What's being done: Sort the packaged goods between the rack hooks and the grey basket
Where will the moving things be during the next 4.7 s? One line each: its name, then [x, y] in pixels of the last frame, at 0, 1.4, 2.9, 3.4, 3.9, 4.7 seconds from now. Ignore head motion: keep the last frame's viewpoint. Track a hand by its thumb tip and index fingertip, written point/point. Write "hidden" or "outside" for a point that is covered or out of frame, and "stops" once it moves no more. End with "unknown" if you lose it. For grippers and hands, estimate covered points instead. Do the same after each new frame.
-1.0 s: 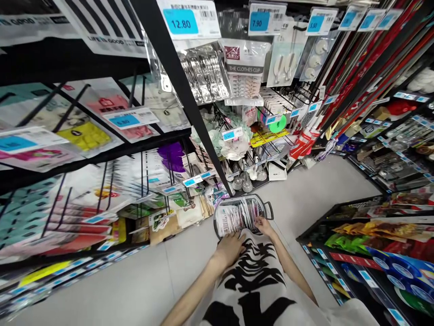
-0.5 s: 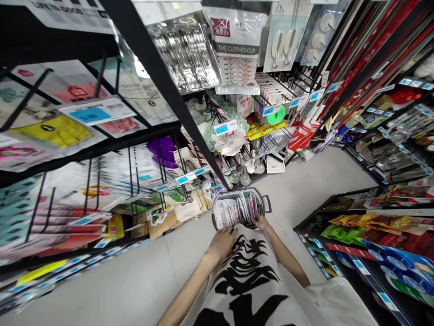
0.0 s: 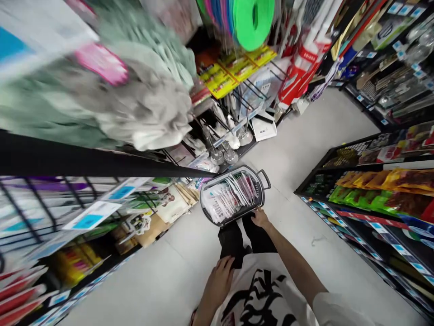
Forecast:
brown-striped sleeve covers packet: hidden [214, 228] [374, 243] [342, 226] [348, 232] [228, 257]
dark-striped sleeve covers packet: hidden hidden [186, 241] [117, 300] [170, 277] [182, 256]
left hand: [231, 269]/[235, 259] [225, 244]/[224, 242] [176, 271]/[181, 240] [148, 277]/[175, 263] [171, 260]/[195, 262] [181, 276]/[196, 245]
right hand: [252, 218]/[250, 212] [228, 268]/[228, 270] [320, 232]/[320, 231] [299, 220]/[302, 217] [307, 223]/[306, 223] [253, 265]/[245, 238]

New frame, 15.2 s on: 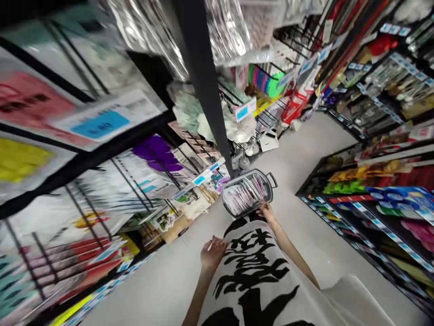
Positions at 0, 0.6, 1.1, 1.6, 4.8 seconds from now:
left hand: [211, 233]/[209, 233] [205, 219]/[204, 218] [221, 242]/[218, 237] [240, 235]/[237, 239] [205, 230]/[219, 232]
right hand: [259, 204]/[261, 203] [268, 207]/[268, 207] [264, 204]/[261, 202] [256, 205]/[253, 200] [248, 209]/[247, 202]

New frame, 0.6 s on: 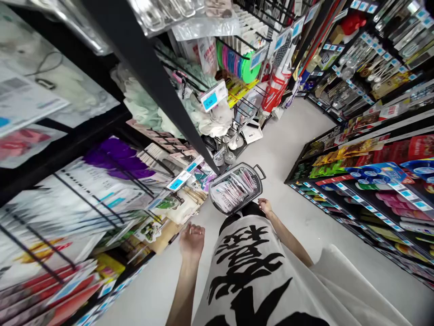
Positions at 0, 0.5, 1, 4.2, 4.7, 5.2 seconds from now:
black sleeve covers packet: hidden hidden hidden [218, 196] [209, 211] [221, 204]
translucent white sleeve covers packet: hidden hidden hidden [191, 278] [219, 251] [219, 255]
left hand: [191, 224]/[189, 224] [213, 244]/[209, 239] [233, 232]/[231, 236] [190, 238]/[207, 236] [209, 241]/[213, 241] [208, 246]/[214, 239]
right hand: [258, 200]/[258, 200] [254, 197]/[251, 195] [246, 198]/[243, 194] [235, 207]/[233, 200] [230, 210]/[223, 198] [232, 191]/[233, 186]

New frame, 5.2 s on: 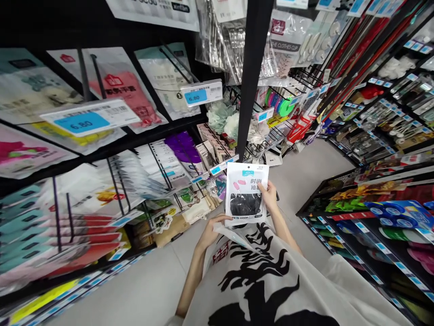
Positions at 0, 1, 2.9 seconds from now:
black sleeve covers packet: [246, 193] [251, 193] [293, 202]
right hand: [258, 183]/[258, 181] [264, 183]/[264, 182] [291, 181]/[281, 180]

